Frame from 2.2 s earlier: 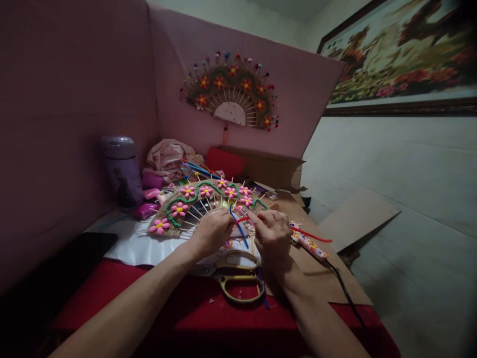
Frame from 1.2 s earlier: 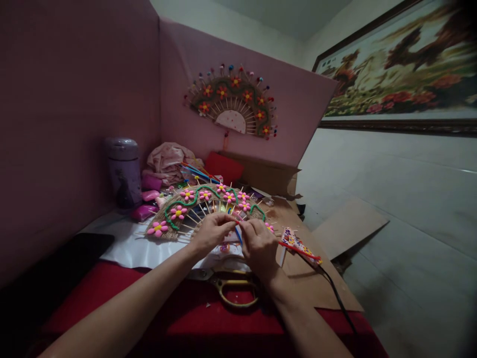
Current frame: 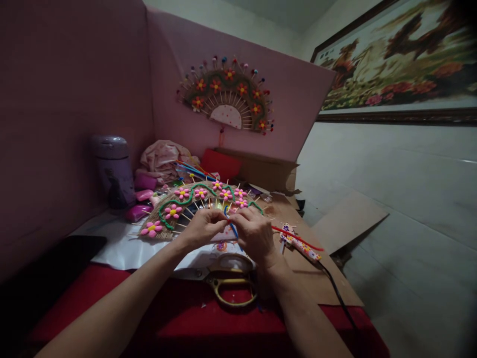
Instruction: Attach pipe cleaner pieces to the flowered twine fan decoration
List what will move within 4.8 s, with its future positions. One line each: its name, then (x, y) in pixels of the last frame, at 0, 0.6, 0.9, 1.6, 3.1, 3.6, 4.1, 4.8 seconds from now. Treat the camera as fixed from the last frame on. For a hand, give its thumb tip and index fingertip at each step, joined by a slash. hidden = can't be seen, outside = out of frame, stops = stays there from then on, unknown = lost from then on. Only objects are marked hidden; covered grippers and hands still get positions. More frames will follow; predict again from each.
long red pipe cleaner: (277, 229) (272, 238) (276, 238) (276, 234) (269, 240) stops
left hand: (230, 223)/(228, 228) (230, 213)/(229, 218) (231, 218)/(231, 221) (233, 225)/(229, 228) (229, 215)/(225, 220) (231, 217)/(225, 224) (233, 219)/(230, 221) (232, 219)/(230, 221)

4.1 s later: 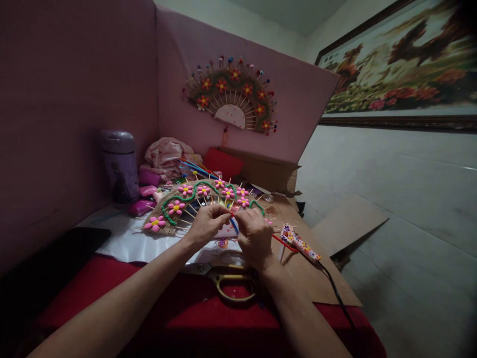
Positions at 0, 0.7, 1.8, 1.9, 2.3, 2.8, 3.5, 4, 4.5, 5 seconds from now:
long red pipe cleaner: (275, 237) (273, 238) (274, 238) (273, 238) (267, 242) (271, 246) (273, 245) (280, 242) (275, 239) (276, 237)
right hand: (240, 220)/(233, 220) (239, 220)/(233, 221) (239, 220)/(233, 221) (238, 220)/(233, 221) (232, 225)/(227, 227) (234, 220)/(232, 226) (233, 217)/(231, 223) (233, 222)/(232, 227) (235, 221)/(236, 226) (235, 220)/(233, 224)

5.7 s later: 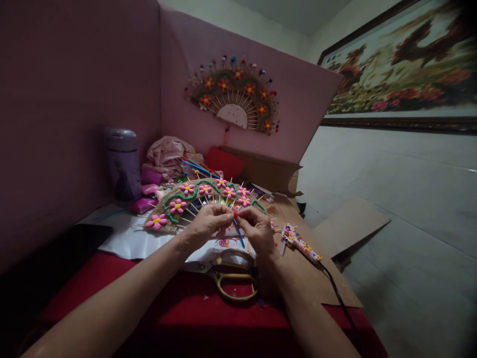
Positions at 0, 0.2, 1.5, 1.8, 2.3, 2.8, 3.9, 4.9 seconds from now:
long red pipe cleaner: (273, 243) (272, 245) (275, 243) hidden hidden hidden (275, 234) (276, 231)
left hand: (237, 216)/(232, 220) (236, 212)/(232, 216) (239, 220)/(236, 221) (238, 218)/(237, 219) (238, 214)/(233, 217) (235, 227)/(237, 227) (236, 222)/(232, 223) (232, 218)/(235, 218)
right hand: (236, 217)/(238, 221) (234, 218)/(232, 222) (236, 221)/(239, 227) (238, 218)/(238, 225) (236, 218)/(235, 222) (240, 224)/(236, 226) (236, 226)/(233, 229) (238, 220)/(234, 219)

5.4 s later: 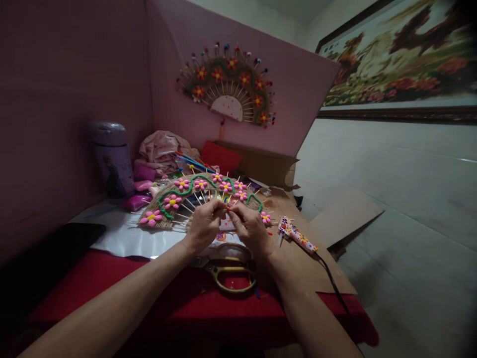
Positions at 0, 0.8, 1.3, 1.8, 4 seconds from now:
long red pipe cleaner: (269, 234) (275, 230) (244, 185) (235, 176) (239, 213)
gold-handled scissors: (221, 266) (221, 266) (218, 265) (230, 262) hidden
left hand: (225, 211)/(228, 213) (230, 208)/(228, 210) (214, 191)/(210, 194) (205, 185)/(203, 189) (219, 200)/(215, 204)
right hand: (231, 213)/(228, 217) (237, 209)/(233, 211) (235, 252)/(231, 255) (256, 272)/(236, 245) unknown

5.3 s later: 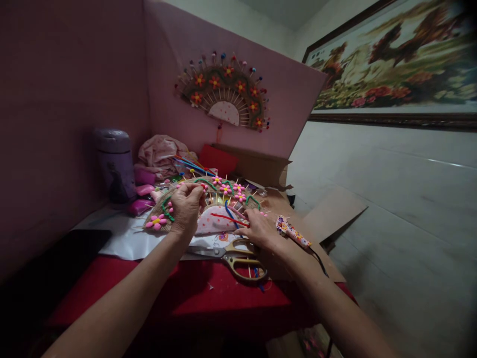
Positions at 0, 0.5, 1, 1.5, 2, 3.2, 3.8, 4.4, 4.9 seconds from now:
long red pipe cleaner: (230, 218) (233, 210) (251, 194) (232, 217) (224, 234) stops
small red pipe cleaner coil: hidden (206, 189) (209, 194) (218, 197) (229, 200) (228, 200) (228, 201) (230, 205) (227, 205)
blue pipe cleaner: (232, 216) (239, 208) (252, 195) (239, 223) (240, 232) stops
dark red pipe cleaner: (239, 214) (236, 209) (249, 195) (231, 220) (221, 239) (221, 239) (221, 239) hidden hidden
left hand: (203, 187)/(201, 188) (205, 189)/(202, 192) (208, 191)/(207, 195) (218, 196)/(213, 197) (230, 202)/(228, 205) (229, 202)/(230, 200) (228, 202)/(229, 203) (231, 207)/(230, 207) (226, 207)/(226, 204)
right hand: (237, 230)/(245, 218) (248, 222)/(244, 222) (253, 207)/(249, 213) (249, 226)/(239, 224) (234, 204)/(227, 203) (230, 202)/(231, 207) (235, 201)/(233, 202) (233, 208)/(225, 206) (291, 232)/(286, 222)

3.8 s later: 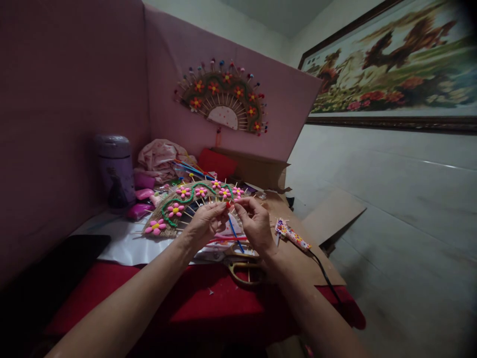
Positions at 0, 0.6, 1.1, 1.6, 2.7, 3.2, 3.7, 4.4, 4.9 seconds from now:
small red pipe cleaner coil: (228, 205) (230, 208) (227, 209) (228, 210) (232, 214) stops
floral hot glue gun: (290, 234) (290, 234) (285, 230) (300, 218) (263, 225) (263, 225) (263, 224) (264, 221) (292, 219)
left hand: (228, 205)/(228, 207) (231, 211)/(230, 211) (226, 211)/(226, 208) (228, 214)/(228, 211) (235, 218)/(234, 216) (234, 218)/(234, 215) (234, 219)/(234, 216) (235, 218)/(232, 219) (233, 217)/(230, 217)
right hand: (235, 205)/(233, 206) (233, 212)/(225, 210) (291, 235)/(286, 225) (291, 224)/(293, 233) (256, 234)/(256, 256) (256, 233)/(257, 256) (255, 234)/(256, 256) (258, 229)/(255, 253) (284, 223)/(285, 225)

